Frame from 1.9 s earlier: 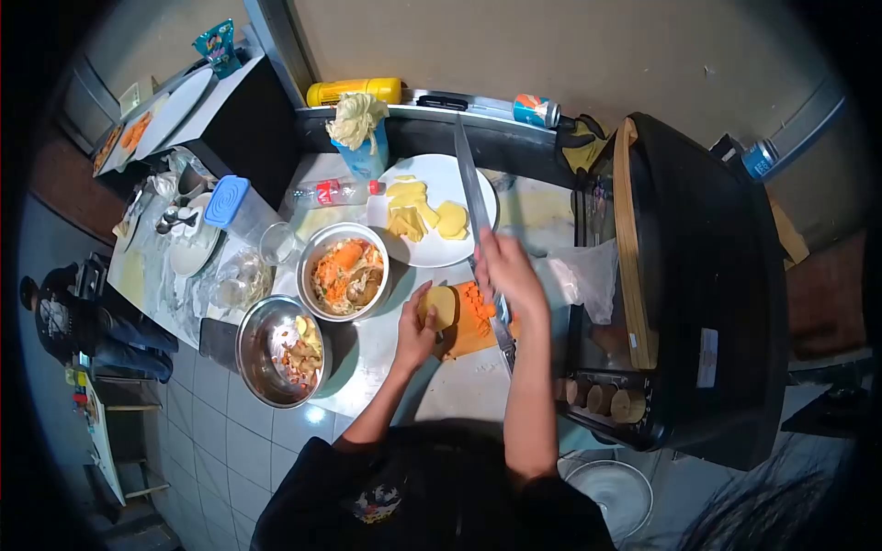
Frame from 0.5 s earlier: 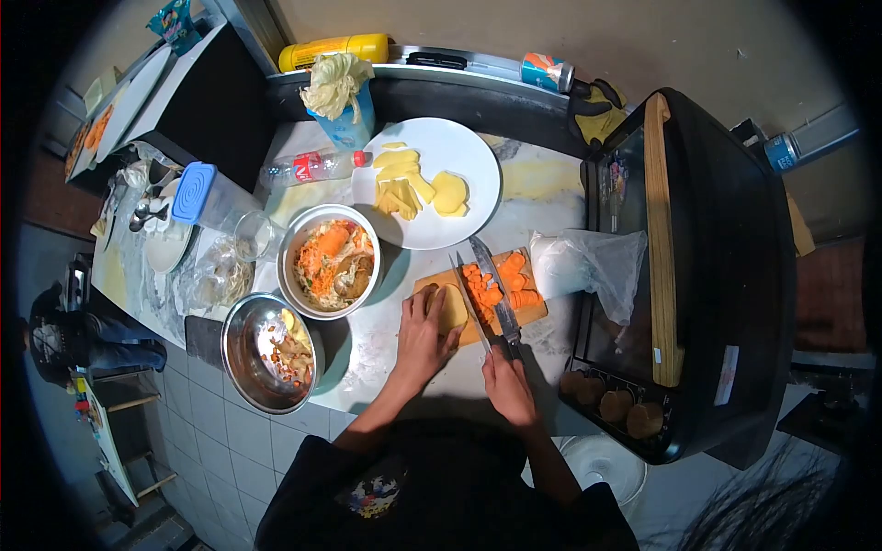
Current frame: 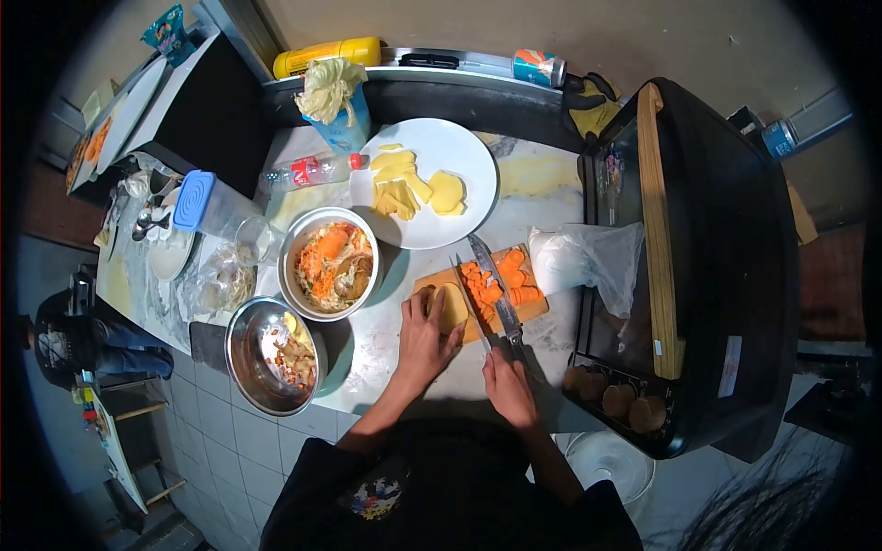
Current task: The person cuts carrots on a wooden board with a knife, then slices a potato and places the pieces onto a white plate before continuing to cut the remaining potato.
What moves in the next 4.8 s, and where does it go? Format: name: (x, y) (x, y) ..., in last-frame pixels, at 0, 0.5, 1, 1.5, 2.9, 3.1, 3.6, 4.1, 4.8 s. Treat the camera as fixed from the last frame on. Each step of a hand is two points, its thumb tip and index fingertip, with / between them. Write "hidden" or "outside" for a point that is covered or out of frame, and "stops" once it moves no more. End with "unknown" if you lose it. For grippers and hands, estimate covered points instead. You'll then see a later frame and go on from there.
long kitchen knife with plain steel blade: (477, 324) (478, 325) (472, 316) (474, 315) (451, 338) (457, 330) (458, 318) (455, 306) (457, 311)
left hand: (458, 329)/(441, 291) (460, 325)/(452, 292) (459, 323)/(455, 291) (459, 323)/(455, 292) outside outside outside (567, 538)/(566, 529) (564, 550)/(566, 536)
right hand: (484, 365)/(489, 358) (487, 369)/(493, 331) (483, 379)/(479, 331) (484, 373)/(484, 327) (474, 383)/(467, 340) (475, 376)/(472, 332) (477, 370)/(474, 323) (476, 356)/(472, 310) (477, 363)/(473, 316)

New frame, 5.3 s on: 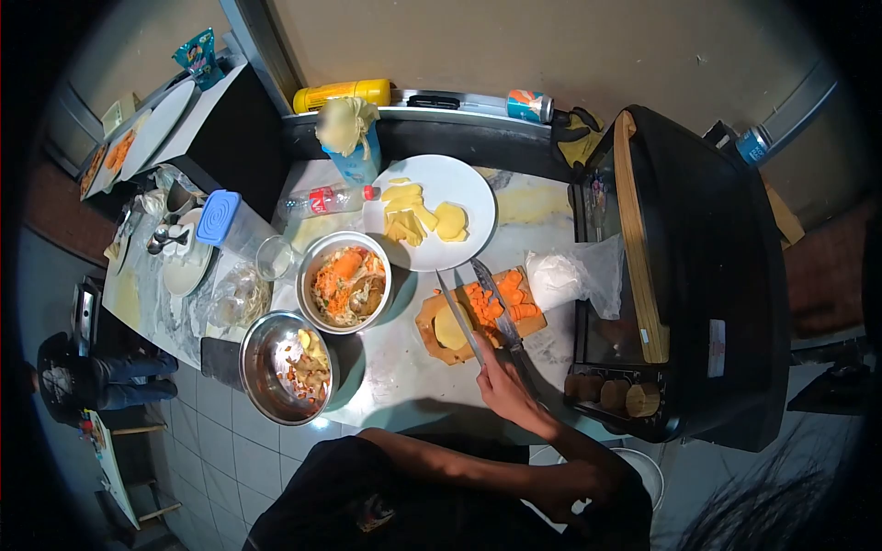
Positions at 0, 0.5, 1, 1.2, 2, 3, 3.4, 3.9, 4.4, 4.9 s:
long kitchen knife with plain steel blade: (463, 325) (463, 326) (475, 324) (493, 320) (483, 327) (478, 331) stops
left hand: (577, 526)/(582, 513) (585, 527)/(586, 503) (574, 465)/(575, 453) (498, 422)/(497, 410) (466, 342)/(461, 307) (462, 340)/(460, 311) (464, 338)/(460, 310) (464, 339)/(458, 310) stops
right hand: (483, 376)/(479, 332) (484, 377)/(480, 334) (489, 377)/(491, 334) (500, 378)/(504, 327) (495, 383)/(493, 338) (489, 387)/(488, 338) (488, 388)/(486, 336) (484, 388)/(479, 337) stops

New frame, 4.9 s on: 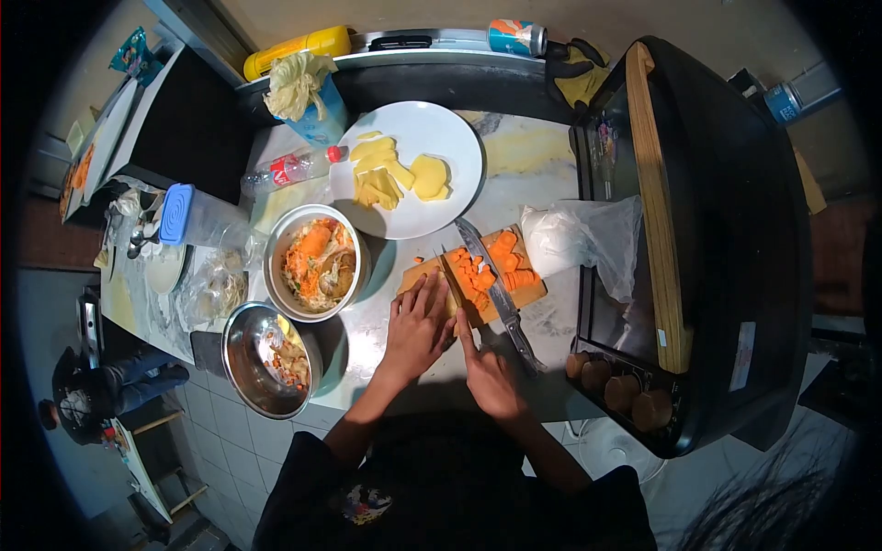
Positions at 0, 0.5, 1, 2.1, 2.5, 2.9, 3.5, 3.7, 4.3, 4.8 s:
long kitchen knife with plain steel blade: (459, 302) (456, 299) (468, 327) (461, 305) (462, 309) (458, 308) (457, 309) (457, 309) (455, 306) (468, 339)
right hand: (480, 362)/(466, 310) (476, 360)/(465, 307) (486, 401)/(478, 345) (481, 370)/(468, 314) (483, 374)/(473, 322) (477, 377)/(466, 319) (475, 377)/(462, 319) (476, 374)/(464, 315) (474, 366)/(460, 313) (486, 409)/(479, 352)

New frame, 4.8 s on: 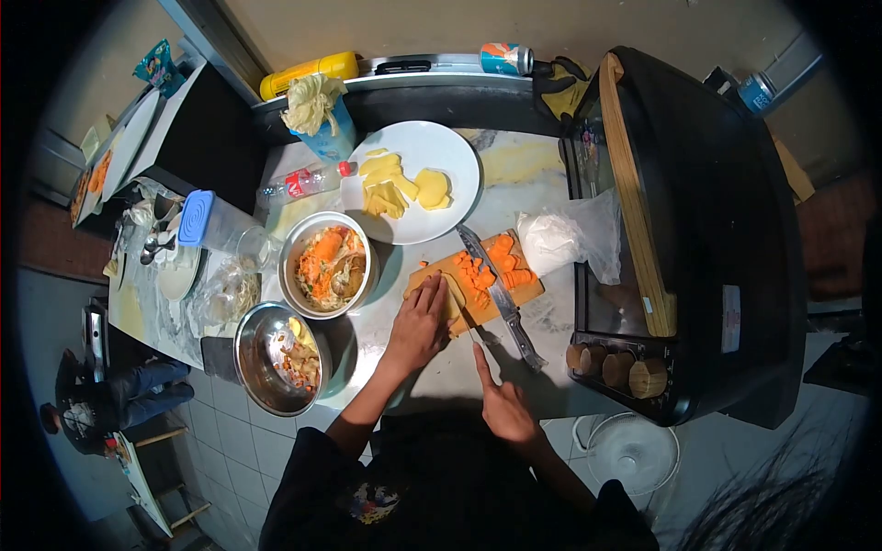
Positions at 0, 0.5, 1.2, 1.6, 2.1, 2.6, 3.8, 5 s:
long kitchen knife with plain steel blade: (471, 335) (477, 346) (460, 304) (461, 309) (457, 308) (457, 311) (461, 323) (455, 304)
right hand: (492, 403)/(482, 346) (495, 412)/(487, 356) (479, 366)/(468, 309) (481, 375)/(470, 318) (480, 376)/(468, 319) (478, 376)/(467, 321) (483, 384)/(472, 329) (473, 367)/(464, 309)

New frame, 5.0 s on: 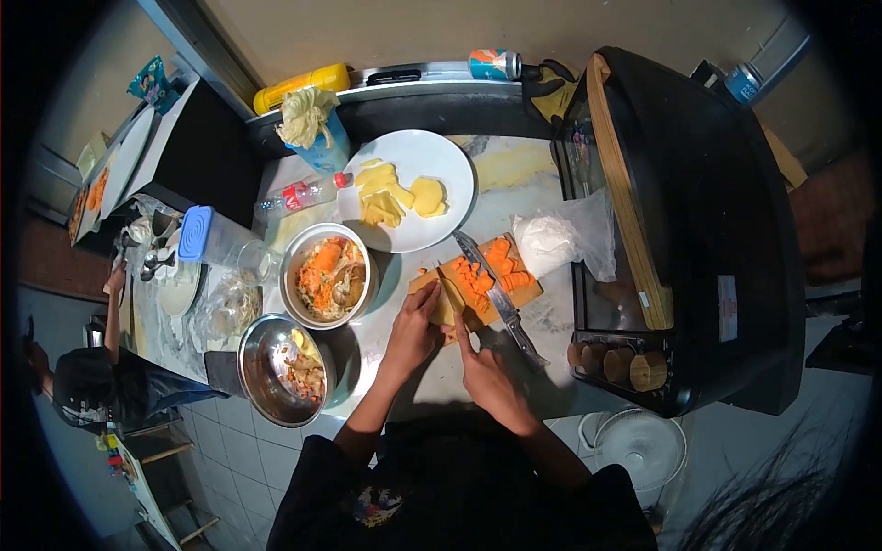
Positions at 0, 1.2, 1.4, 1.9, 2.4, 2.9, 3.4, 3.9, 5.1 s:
long kitchen knife with plain steel blade: (455, 309) (453, 318) (454, 316) (455, 322) (475, 359) (464, 335) (455, 313) (452, 319) (447, 316)
right hand: (476, 370)/(464, 314) (474, 374)/(457, 323) (474, 370)/(460, 317) (481, 384)/(464, 327) (499, 419)/(487, 368) (487, 402)/(478, 347) (479, 378)/(462, 323) (476, 379)/(459, 326) (472, 369)/(453, 318)

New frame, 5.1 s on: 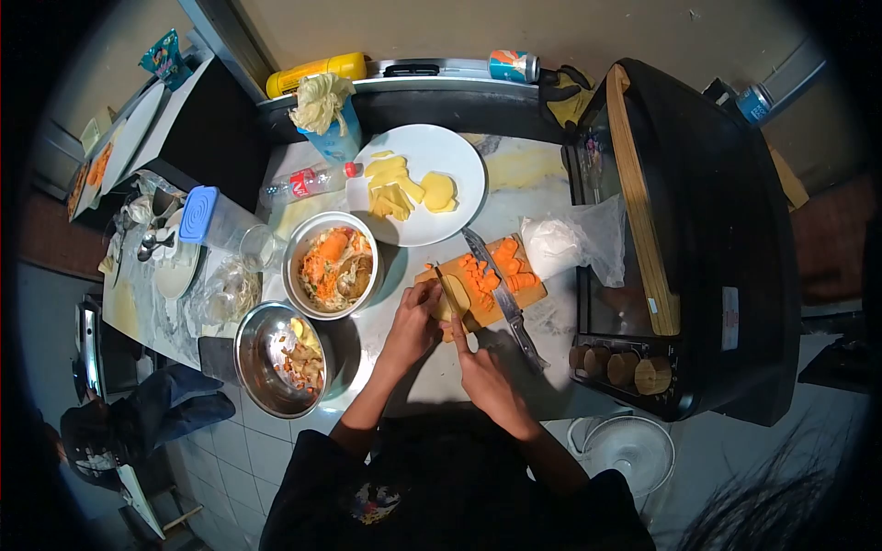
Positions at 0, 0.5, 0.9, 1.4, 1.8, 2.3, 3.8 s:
long kitchen knife with plain steel blade: (452, 313) (463, 334) (476, 359) (463, 332) (458, 312) (459, 322) (453, 321)
right hand: (474, 367)/(458, 315) (487, 394)/(475, 341) (496, 415)/(489, 369) (486, 396)/(473, 343) (475, 369)/(467, 317) (476, 381)/(470, 330) (473, 382)/(465, 328)

